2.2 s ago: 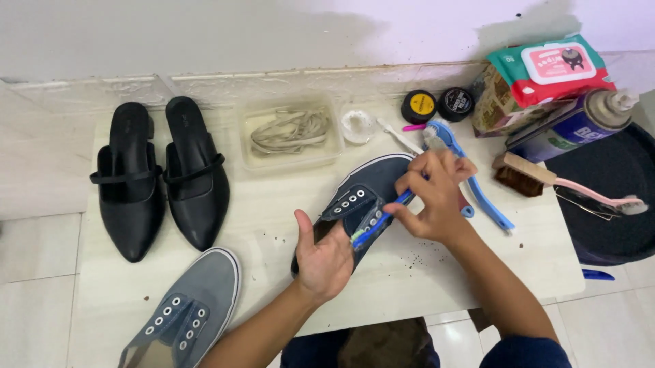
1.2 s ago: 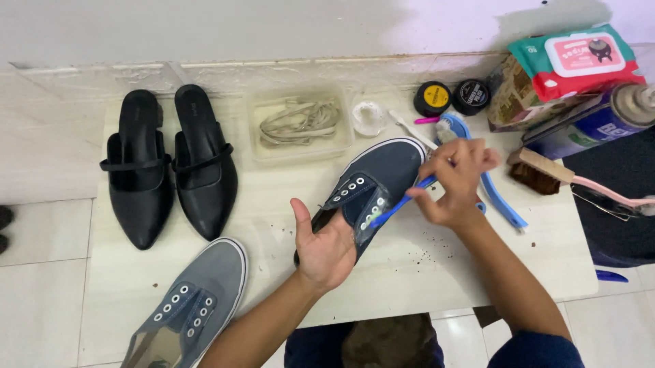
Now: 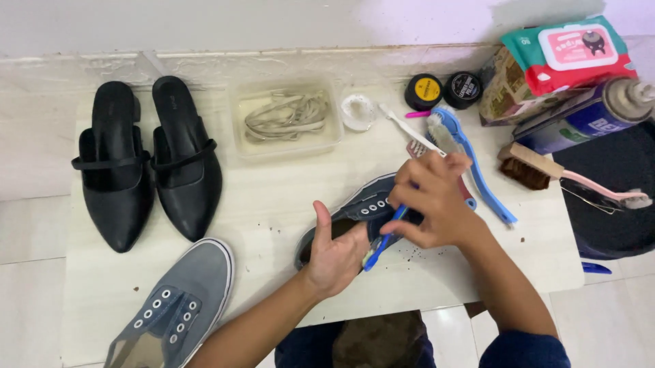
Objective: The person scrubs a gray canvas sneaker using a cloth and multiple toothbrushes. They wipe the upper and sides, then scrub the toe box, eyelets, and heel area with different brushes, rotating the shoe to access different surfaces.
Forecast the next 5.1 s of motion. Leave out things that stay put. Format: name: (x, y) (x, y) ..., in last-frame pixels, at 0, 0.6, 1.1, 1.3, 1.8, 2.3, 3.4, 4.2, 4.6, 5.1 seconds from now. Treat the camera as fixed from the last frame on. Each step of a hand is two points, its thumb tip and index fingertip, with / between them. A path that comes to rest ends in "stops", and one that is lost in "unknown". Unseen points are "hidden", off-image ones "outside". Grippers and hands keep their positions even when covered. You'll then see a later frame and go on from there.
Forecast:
dark blue-gray canvas sneaker: (368, 218) (370, 216) (369, 215) (367, 215) (366, 215) (353, 216) (349, 198) (346, 198) stops
blue toothbrush: (389, 234) (398, 219) (396, 225) (387, 237) (386, 237) (415, 100) (399, 180) (381, 196) (385, 185) (362, 222)
left hand: (312, 202)/(402, 203) (309, 200)/(402, 200) (308, 201)/(397, 202) (310, 201)/(399, 203) (312, 200)/(398, 201) (381, 231)/(366, 216) (343, 219)/(344, 231) (340, 219)/(343, 232) stops
right hand: (384, 225)/(404, 203) (390, 218)/(409, 197) (391, 222)/(408, 199) (381, 234)/(400, 209) (382, 235)/(399, 209) (414, 100)/(435, 99) (389, 187)/(407, 169) (379, 194)/(392, 174) (376, 193)/(391, 175) (361, 221)/(375, 196)

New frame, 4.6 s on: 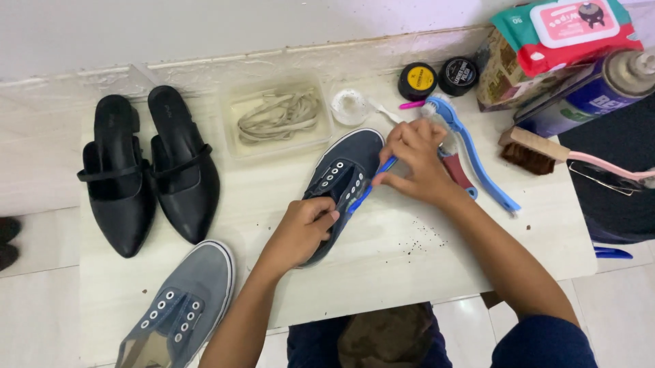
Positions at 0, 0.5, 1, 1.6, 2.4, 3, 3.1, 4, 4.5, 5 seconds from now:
blue toothbrush: (377, 179) (353, 217) (371, 84) (370, 195) (356, 213) (365, 199) (402, 144) (389, 166) stops
white toothbrush: (396, 120) (396, 120) (396, 120) (396, 120) (396, 120) (396, 120) (396, 120) (406, 130) (382, 85) (395, 126)
left hand: (333, 215)/(338, 226) (331, 213)/(337, 225) (339, 210)/(326, 231) (336, 207)/(340, 206) (335, 203)/(341, 206) (323, 185)/(343, 208) (328, 187)/(342, 207) (333, 186)/(342, 202) (322, 182)/(339, 201) (309, 171)/(347, 190)
right hand: (365, 188)/(381, 168) (351, 216)/(365, 191) (360, 83)/(391, 70) (367, 188)/(385, 176) (354, 210)/(372, 190) (363, 191)/(381, 175) (405, 142)/(422, 139) (408, 130)/(414, 129) (388, 78)/(378, 85) (410, 121)/(405, 128)

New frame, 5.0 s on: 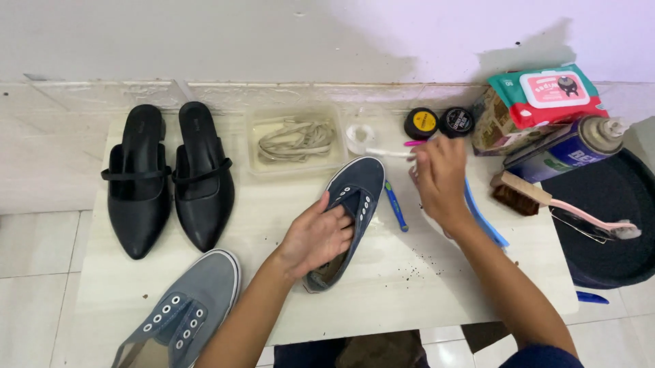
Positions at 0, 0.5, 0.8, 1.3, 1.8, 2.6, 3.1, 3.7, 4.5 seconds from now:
dark blue-gray canvas sneaker: (346, 221) (349, 217) (349, 215) (350, 215) (354, 214) stops
white toothbrush: (405, 154) (396, 185) (388, 189) (394, 182) (395, 193) (386, 210) (370, 232) (381, 207) (393, 189)
left hand: (326, 187)/(358, 207) (312, 198)/(345, 210) (308, 195)/(358, 201) (310, 200)/(361, 207) (305, 194)/(368, 203) (290, 187)/(372, 195) (288, 186)/(373, 193) (285, 190)/(373, 198) (286, 189)/(372, 199)
right hand: (417, 152)/(411, 158) (389, 186)/(399, 188) (382, 192)/(394, 195) (388, 186)/(397, 190) (395, 190)/(405, 198) (382, 210)/(393, 213) (376, 218)/(386, 227) (384, 202)/(396, 210) (392, 187)/(403, 189)

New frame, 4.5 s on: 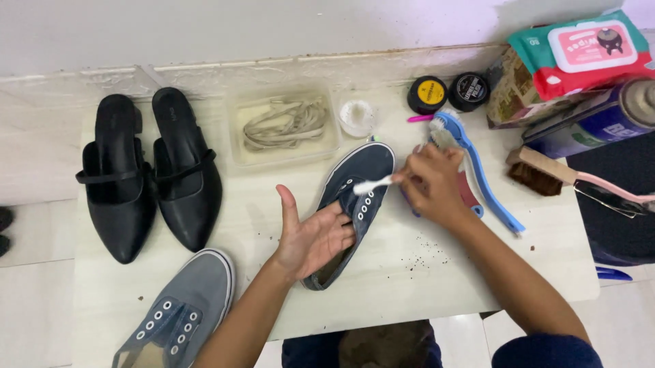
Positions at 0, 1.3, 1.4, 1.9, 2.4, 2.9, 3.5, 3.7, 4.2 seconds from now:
white toothbrush: (395, 179) (373, 229) (382, 212) (424, 140) (403, 100) (389, 198) (395, 181) (388, 197) (394, 180)
left hand: (271, 190)/(370, 194) (272, 187)/(372, 193) (271, 186)/(373, 193) (357, 221)/(369, 211) (359, 231)/(364, 203) (355, 227)/(362, 204) stops
right hand: (393, 178)/(405, 180) (377, 217)/(389, 223) (378, 216)/(388, 222) (430, 129)/(441, 141) (412, 95)/(418, 98) (382, 199)/(397, 183) (387, 187)/(403, 171) (382, 198)/(398, 181) (380, 192)/(396, 175)

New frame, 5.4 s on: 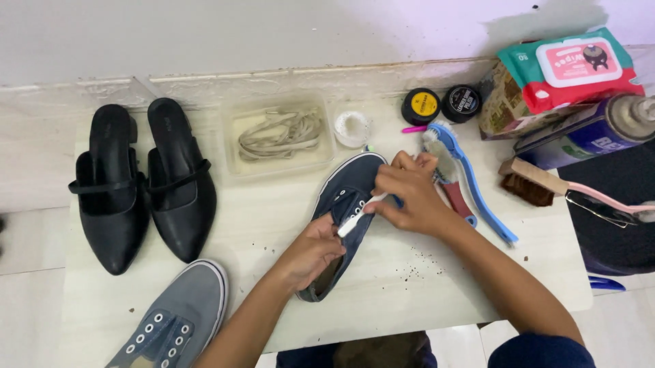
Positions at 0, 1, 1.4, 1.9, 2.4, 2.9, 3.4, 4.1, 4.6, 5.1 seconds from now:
white toothbrush: (374, 202) (391, 105) (395, 134) (382, 194) (378, 205) (358, 239) (390, 189) (386, 119) (375, 223) (382, 204)
left hand: (345, 251)/(356, 213) (343, 251)/(355, 214) (336, 238)/(351, 215) (318, 207)/(361, 216) (308, 198)/(362, 208) (310, 198)/(360, 208) (329, 202)/(367, 208) (332, 231)/(337, 243) (335, 229)/(327, 233) (333, 229)/(325, 231)
right hand: (365, 204)/(382, 192) (394, 95)/(395, 103) (387, 135)/(399, 132) (365, 211)/(384, 197) (366, 218)/(381, 204) (355, 239)/(372, 225) (383, 192)/(400, 181) (390, 117)/(399, 119) (362, 205)/(385, 215) (379, 189)/(395, 205)

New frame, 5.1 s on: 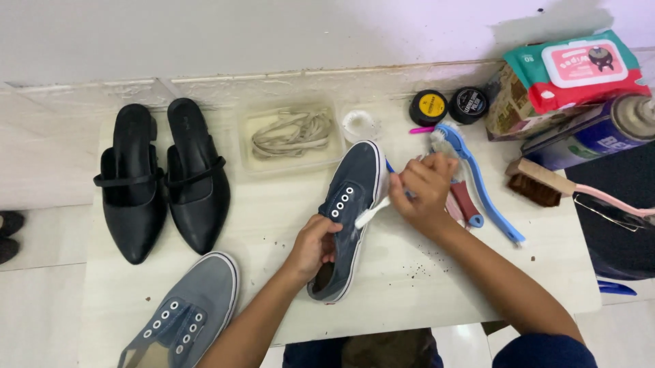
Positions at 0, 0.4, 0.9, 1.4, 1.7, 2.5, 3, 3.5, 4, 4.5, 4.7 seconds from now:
dark blue-gray canvas sneaker: (346, 221) (345, 220) (345, 219) (348, 220) (347, 219) (348, 218) (348, 217) (364, 221) (362, 229) (352, 271) (351, 272)
white toothbrush: (389, 199) (379, 220) (387, 201) (382, 217) (369, 242) (371, 228) (358, 262) (398, 107) (419, 150) (412, 272) (409, 269)
left hand: (340, 225)/(333, 227) (340, 225)/(331, 226) (340, 225)/(332, 226) (343, 227)/(334, 227) (340, 226)/(333, 226) (342, 225)/(333, 226) (344, 225)/(335, 228) (380, 246)/(368, 257) (347, 303)/(351, 309) (381, 341)/(367, 349) (380, 342)/(366, 350)
right hand: (386, 184)/(402, 201) (378, 199)/(396, 214) (391, 179)/(407, 196) (384, 193)/(403, 210) (371, 213)/(391, 226) (367, 218)/(388, 229) (359, 234)/(378, 244) (401, 96)/(413, 104) (426, 147)/(427, 151) (395, 284)/(415, 266) (390, 289)/(406, 271)

